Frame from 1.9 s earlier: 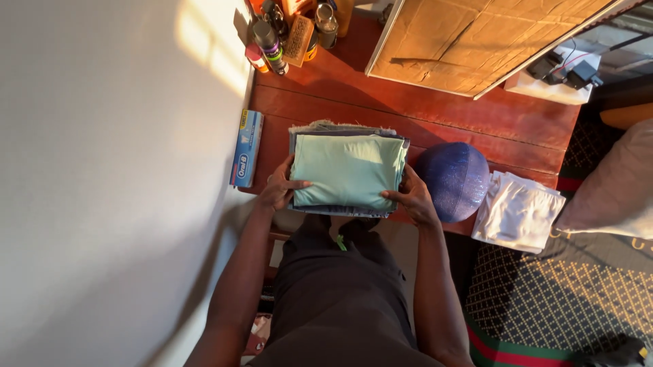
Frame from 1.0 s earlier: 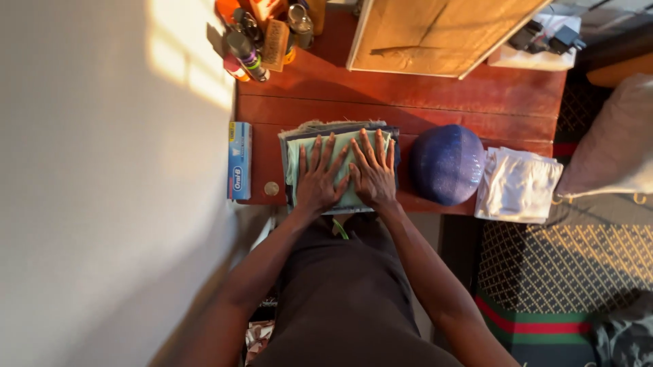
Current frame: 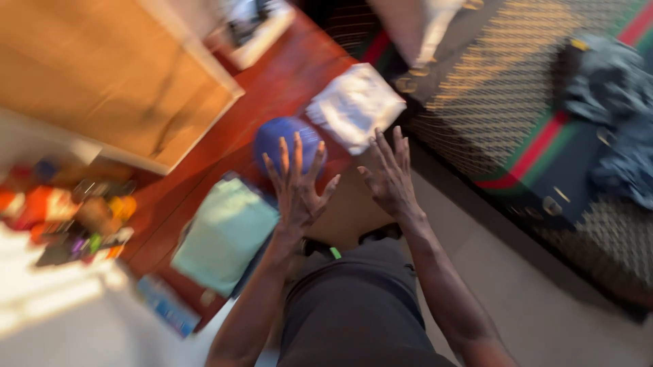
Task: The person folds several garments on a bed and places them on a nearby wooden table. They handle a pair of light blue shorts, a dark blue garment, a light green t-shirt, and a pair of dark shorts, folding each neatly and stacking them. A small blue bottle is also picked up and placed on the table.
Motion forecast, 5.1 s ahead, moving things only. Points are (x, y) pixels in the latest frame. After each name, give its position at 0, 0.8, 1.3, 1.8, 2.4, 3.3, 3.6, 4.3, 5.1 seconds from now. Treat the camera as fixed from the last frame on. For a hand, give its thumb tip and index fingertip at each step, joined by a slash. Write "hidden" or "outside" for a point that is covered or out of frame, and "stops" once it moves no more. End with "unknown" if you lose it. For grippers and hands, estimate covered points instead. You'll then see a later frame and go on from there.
dark blue-grey shorts: (627, 168) (627, 168) (627, 168) (627, 168) (627, 168) (587, 171) (573, 180) outside outside
left hand: (340, 179)/(321, 144) (579, 209)/(597, 173) (630, 192)/outside (649, 177)/outside (624, 172)/(641, 156) (552, 141)/(545, 139) (571, 148)/(547, 138) (600, 129)/(611, 123) (636, 66)/outside
right hand: (360, 170)/(370, 139) (604, 228)/(642, 216) outside outside (609, 178)/(624, 176) (613, 167)/(614, 168) (594, 175)/(597, 179) outside outside

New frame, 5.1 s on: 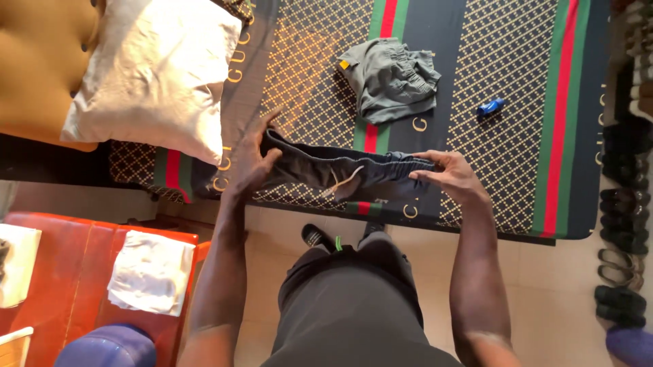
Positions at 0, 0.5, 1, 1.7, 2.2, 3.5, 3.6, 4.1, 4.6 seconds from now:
dark blue-grey shorts: (345, 171) (378, 165) (380, 154) (371, 164) (348, 121) (340, 175) (340, 173) (337, 166) (342, 163)
left hand: (275, 147)/(274, 102) (317, 166)/(315, 153) (373, 145)/(362, 139) (365, 165)/(363, 135) (317, 150)/(323, 127) (323, 173)/(312, 171) (323, 170)/(312, 169) (335, 171)/(330, 156) (322, 174)/(299, 167)
right hand: (413, 178)/(408, 160) (449, 162)/(443, 141) (381, 149)/(385, 142) (401, 157)/(385, 109) (382, 120)/(374, 106) (362, 169)/(366, 176) (363, 169)/(369, 176) (338, 175)/(338, 158) (367, 155)/(385, 143)

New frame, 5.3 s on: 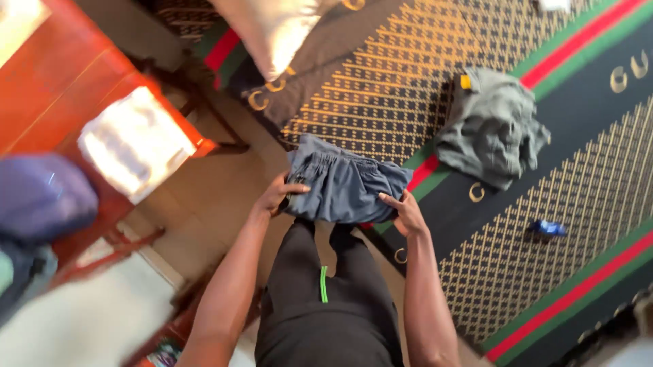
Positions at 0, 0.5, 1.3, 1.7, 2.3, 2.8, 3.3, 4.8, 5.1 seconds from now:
dark blue-grey shorts: (345, 183) (251, 202) (70, 225) outside outside outside stops
left hand: (308, 190)/(312, 173) (171, 279)/(169, 240) outside outside outside outside outside (281, 237)/(311, 208) (363, 233)/(402, 206)
right hand: (381, 197)/(386, 183) (259, 202)/(253, 189) outside outside outside outside outside (291, 275)/(322, 283) (370, 271)/(401, 280)

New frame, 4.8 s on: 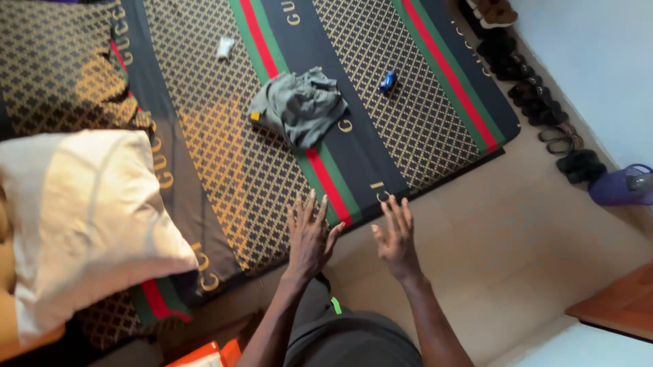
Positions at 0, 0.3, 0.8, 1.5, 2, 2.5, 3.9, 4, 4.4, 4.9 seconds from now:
small blue roll-on deodorant bottle: (388, 82) (388, 82) (388, 82) (392, 93) (396, 136) (385, 118) outside outside outside outside
blue deodorant cap: (391, 74) (391, 74) (391, 74) (393, 87) (402, 130) (390, 107) (288, 364) outside outside outside
left hand: (342, 226)/(324, 198) (351, 166)/(336, 135) (393, 109)/(385, 83) (391, 110)/(384, 99) (393, 148)/(388, 140) (367, 125)/(374, 130) outside outside outside outside
right hand: (374, 228)/(384, 204) (384, 171)/(393, 150) (407, 110)/(412, 91) (400, 98)/(389, 85) (403, 140)/(397, 134) (397, 112)/(386, 107) (306, 364)/outside (289, 365)/outside outside outside

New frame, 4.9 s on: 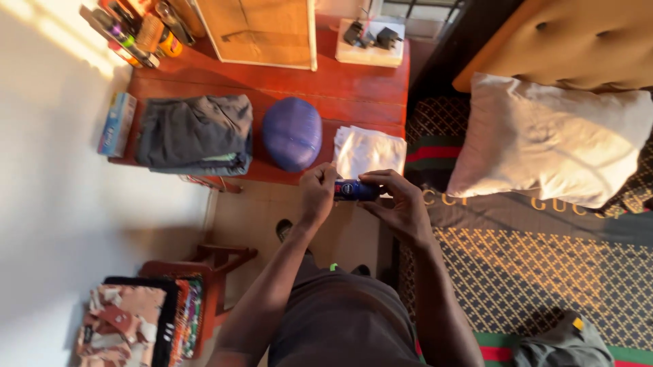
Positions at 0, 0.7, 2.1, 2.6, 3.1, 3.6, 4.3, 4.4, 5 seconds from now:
small blue roll-on deodorant bottle: (353, 190) (336, 176) (421, 265) (470, 306) (432, 317) outside outside outside outside
blue deodorant cap: (370, 190) (350, 180) (439, 275) (488, 326) (431, 336) outside outside outside outside
left hand: (332, 163)/(336, 183) (329, 146)/(323, 163) (410, 229)/(406, 246) (469, 312)/(471, 297) (450, 297)/(437, 300) (437, 363)/(418, 359) outside outside outside
right hand: (362, 205)/(362, 178) (336, 192)/(344, 168) (434, 291)/(445, 266) (474, 335)/(504, 323) (415, 328)/(455, 336) outside outside outside outside

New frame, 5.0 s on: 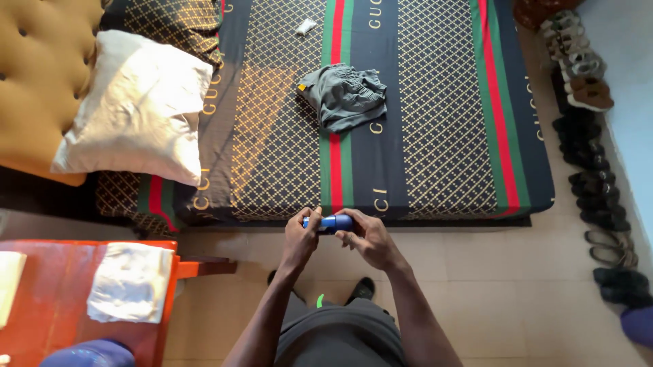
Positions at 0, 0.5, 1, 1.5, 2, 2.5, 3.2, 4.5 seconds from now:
small blue roll-on deodorant bottle: (329, 223) (317, 221) (343, 225) (374, 234) (359, 227) (317, 232) (359, 250) (146, 332)
blue deodorant cap: (345, 222) (327, 222) (358, 224) (388, 230) (376, 225) (334, 231) (373, 246) (157, 316)
left hand: (317, 208)/(316, 224) (305, 201)/(314, 220) (335, 212)/(333, 226) (371, 232)/(368, 227) (354, 231)/(351, 216) (311, 239)/(313, 217) (337, 232)/(348, 262) (155, 346)/(135, 331)
right hand: (337, 234)/(336, 217) (321, 235)/(320, 212) (352, 229)/(349, 218) (387, 234)/(380, 222) (375, 232)/(371, 214) (330, 232)/(326, 224) (371, 261)/(361, 246) (156, 342)/(144, 316)

